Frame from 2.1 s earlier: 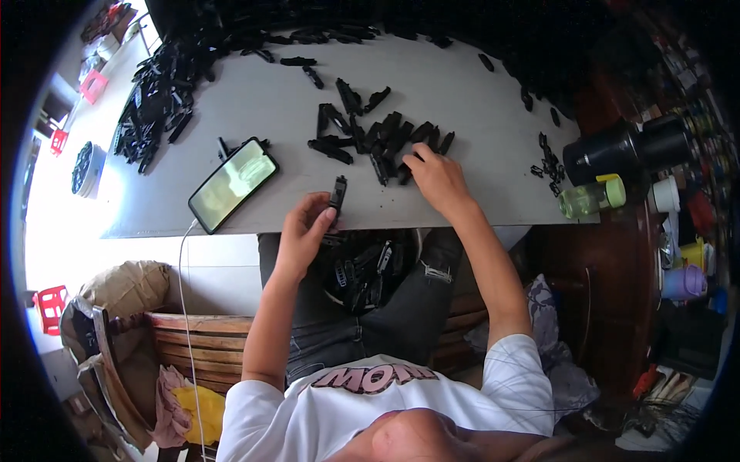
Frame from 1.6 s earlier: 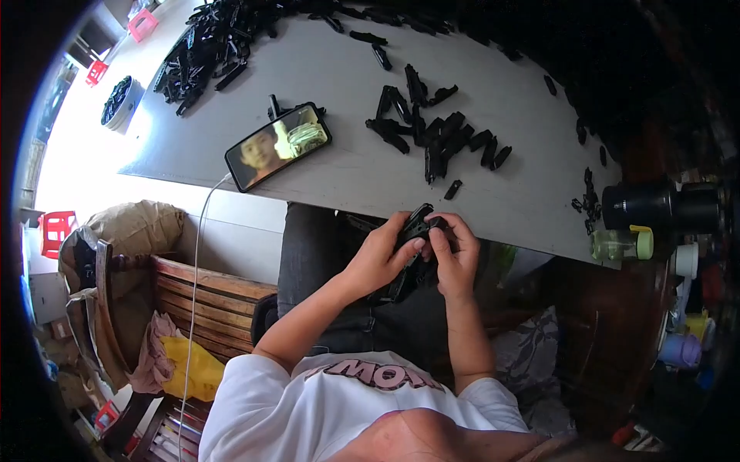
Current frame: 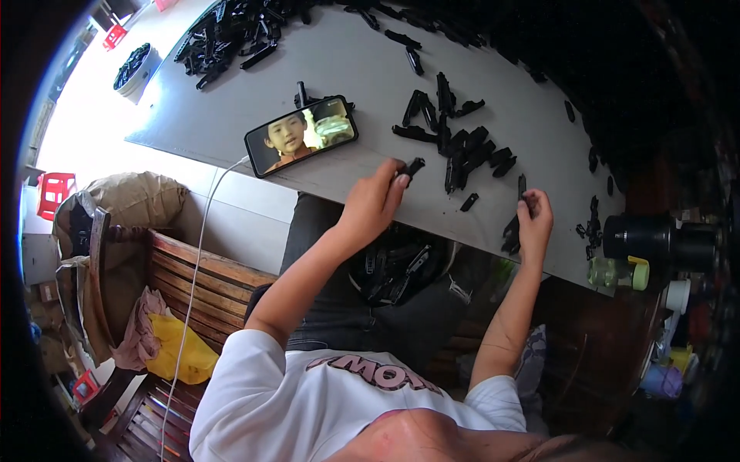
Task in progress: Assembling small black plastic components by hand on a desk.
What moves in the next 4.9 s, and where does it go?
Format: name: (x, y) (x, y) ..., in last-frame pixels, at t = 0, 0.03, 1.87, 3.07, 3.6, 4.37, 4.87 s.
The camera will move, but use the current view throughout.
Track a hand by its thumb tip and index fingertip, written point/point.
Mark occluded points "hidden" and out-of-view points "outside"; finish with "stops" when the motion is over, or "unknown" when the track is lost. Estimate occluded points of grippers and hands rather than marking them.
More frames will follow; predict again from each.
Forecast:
long black plastic part: (414, 133) (414, 133) (414, 133) (414, 152) (426, 195) (500, 216) hidden
black plastic cover: (452, 173) (452, 173) (452, 173) (450, 189) (450, 212) (517, 209) hidden
left hand: (409, 180)/(402, 173) (410, 184)/(404, 178) (389, 239)/(395, 218) (412, 170)/(410, 152) (421, 208)/(419, 193) (417, 128)/(407, 110) (411, 130)/(406, 128)
right hand: (517, 199)/(522, 193) (516, 205)/(520, 198) (407, 226)/(414, 216) (447, 192)/(460, 176) (457, 214)/(463, 199) (509, 191)/(513, 188) (502, 186)/(510, 175)

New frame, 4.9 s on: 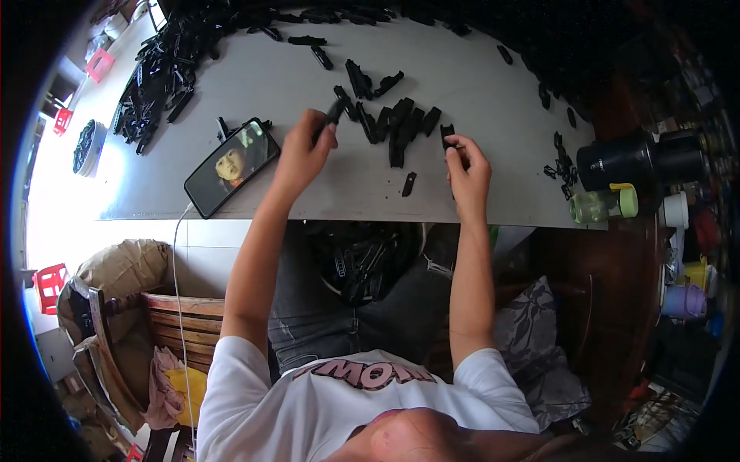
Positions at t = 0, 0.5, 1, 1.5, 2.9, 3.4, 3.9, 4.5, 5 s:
long black plastic part: (332, 117) (391, 179) (443, 185) (449, 154) hidden hidden hidden hidden hidden
long black plastic part: (346, 103) (346, 103) (346, 103) (344, 134) hidden hidden hidden hidden hidden
long black plastic part: (365, 121) (365, 121) (365, 121) (365, 121) (365, 121) (365, 121) (367, 142) (364, 182) (365, 182)
black plastic cover: (397, 150) (397, 150) (397, 150) (397, 150) (397, 150) (397, 150) (419, 162) (403, 206) (394, 205)
small flat black plastic piece: (408, 184) (408, 184) (408, 184) (408, 184) (408, 184) (408, 184) (408, 184) (383, 211) hidden
left hand: (332, 126)/(328, 126) (390, 196)/(385, 174) (369, 154)/(374, 133) (327, 146)/(332, 125) (351, 236)/(355, 216) (350, 248)/(353, 233) (353, 137)/(360, 123) (361, 192)/(356, 174) (361, 195)/(360, 182)
right hand: (446, 151)/(451, 138) (408, 185)/(402, 176) (451, 157)/(451, 156) (433, 127)/(449, 117) (357, 221)/(365, 204) (387, 171)/(403, 165) (423, 166)/(420, 152) (401, 211)/(401, 205) (382, 216)/(387, 192)

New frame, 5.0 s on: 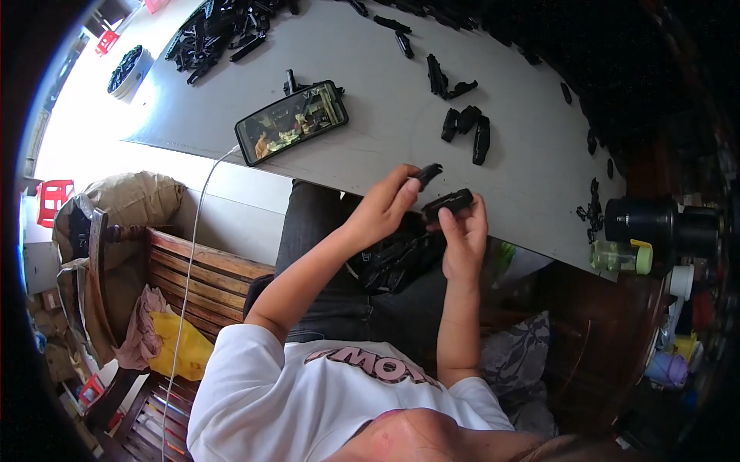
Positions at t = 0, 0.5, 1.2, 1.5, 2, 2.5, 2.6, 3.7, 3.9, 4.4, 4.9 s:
long black plastic part: (425, 176) (437, 195) hidden hidden hidden hidden hidden hidden hidden hidden hidden
long black plastic part: (434, 74) (434, 74) (434, 74) (426, 83) (452, 162) (461, 187) (460, 193) (474, 206) (454, 225) (436, 237) hidden
long black plastic part: (443, 83) (443, 83) (443, 83) (443, 83) (443, 83) (443, 83) (443, 83) (441, 168) (432, 169) (439, 188) (408, 278)
black plastic cover: (481, 140) (481, 140) (480, 140) (492, 151) (476, 192) (491, 206) (474, 204) hidden hidden hidden hidden
black plastic cover: hidden hidden (482, 124) (482, 124) (482, 124) (482, 124) (482, 124) (477, 163) (462, 181) (454, 189) (417, 277)
left hand: (418, 186)/(418, 174) (433, 215)/(432, 189) (426, 87)/(441, 71) (417, 99)/(427, 82) (459, 173)/(449, 160) (458, 205)/(465, 181) (452, 210)/(462, 186) (444, 179)/(451, 155) (441, 181)/(441, 167) (443, 205)/(442, 178) (404, 295)/(409, 277)
right hand: (433, 212)/(442, 190) (444, 208)/(451, 193) (472, 151)/(488, 152) (484, 155)/(500, 155) (461, 194)/(466, 176) (475, 191)/(491, 180) (464, 196)/(470, 178) (478, 170)/(484, 139) (467, 189)/(464, 167) (450, 197)/(453, 178) (412, 286)/(416, 256)

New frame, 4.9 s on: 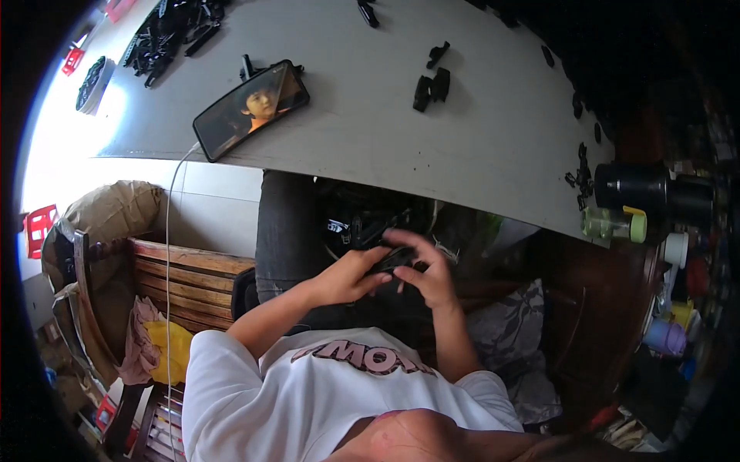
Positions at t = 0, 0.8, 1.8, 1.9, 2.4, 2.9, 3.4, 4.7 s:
long black plastic part: (437, 54) (437, 54) (437, 54) (437, 54) (437, 60) (407, 118) (384, 163) hidden
long black plastic part: (368, 14) (368, 14) (368, 14) (373, 18) (371, 49) (369, 92) (369, 92) (388, 118)
long black plastic part: outside outside outside outside (423, 35) (389, 63) stops
black plastic cover: (422, 94) (422, 94) hidden hidden (438, 115) (434, 127) (454, 166) hidden
black plastic cover: (439, 84) (439, 84) (439, 84) (439, 84) (439, 84) (439, 84) (439, 84) (443, 141)
left hand: (389, 278)/(393, 258) (366, 211)/(371, 183) (378, 33)/(375, 8) (382, 11)/outside (437, 77)/(438, 57) (404, 132)/(408, 115) (385, 180)/(390, 162) (389, 136)/(387, 121)
right hand: (395, 268)/(399, 235) (392, 184)/(405, 173) (427, 116)/(433, 103) (428, 118)/(434, 105) (433, 119)/(436, 106) (437, 133)/(446, 110) (469, 176)/(470, 158) (434, 150)/(442, 132)

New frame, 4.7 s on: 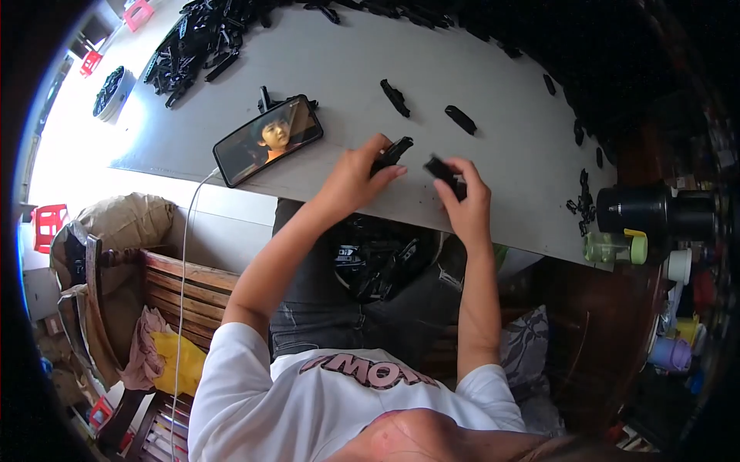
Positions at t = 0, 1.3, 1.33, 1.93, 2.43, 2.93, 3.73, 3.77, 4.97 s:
long black plastic part: (393, 152) (450, 164) (450, 169) hidden hidden hidden hidden hidden hidden
long black plastic part: (395, 98) (404, 123) (405, 129) (420, 221) hidden hidden hidden hidden hidden
black plastic cover: (460, 119) (455, 129) (455, 132) (437, 219) hidden hidden hidden hidden hidden
left hand: (394, 169)/(392, 155) (403, 128)/(400, 109) (403, 137)/(401, 121) (416, 240)/(421, 217) (371, 255)/(377, 232) (362, 254)/(373, 230) (216, 77)/(203, 59) (206, 70)/(190, 57) (345, 57)/(336, 36)
right hand: (436, 182)/(444, 165) (453, 136)/(456, 117) (449, 139)/(455, 121) (422, 231)/(436, 208) (419, 217)/(429, 206) (411, 225)/(416, 210) (478, 193)/(474, 187) (479, 191)/(474, 186) (477, 185)/(472, 180)

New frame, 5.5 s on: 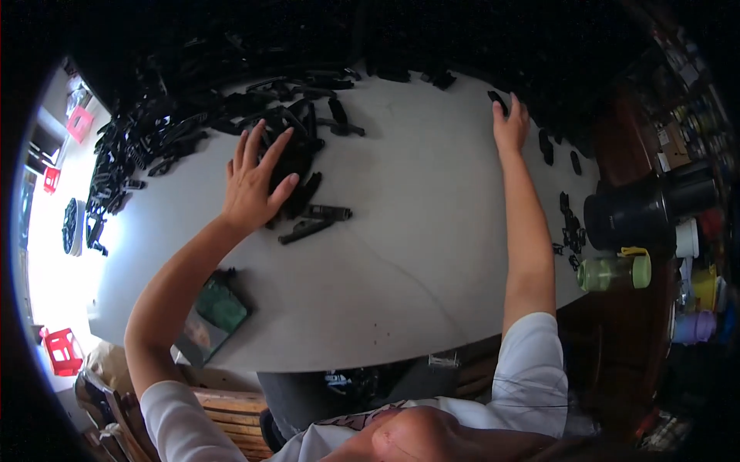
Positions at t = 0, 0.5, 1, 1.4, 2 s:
left hand: (294, 177)/(289, 132) (330, 139)/(326, 101) (345, 160)/(351, 122) (366, 211)/(374, 172) (294, 303)/(293, 287)
right hand: (494, 103)/(508, 92) (356, 63)/(376, 44) (380, 118)/(384, 98) (419, 204)/(428, 181) (446, 283)/(442, 272)

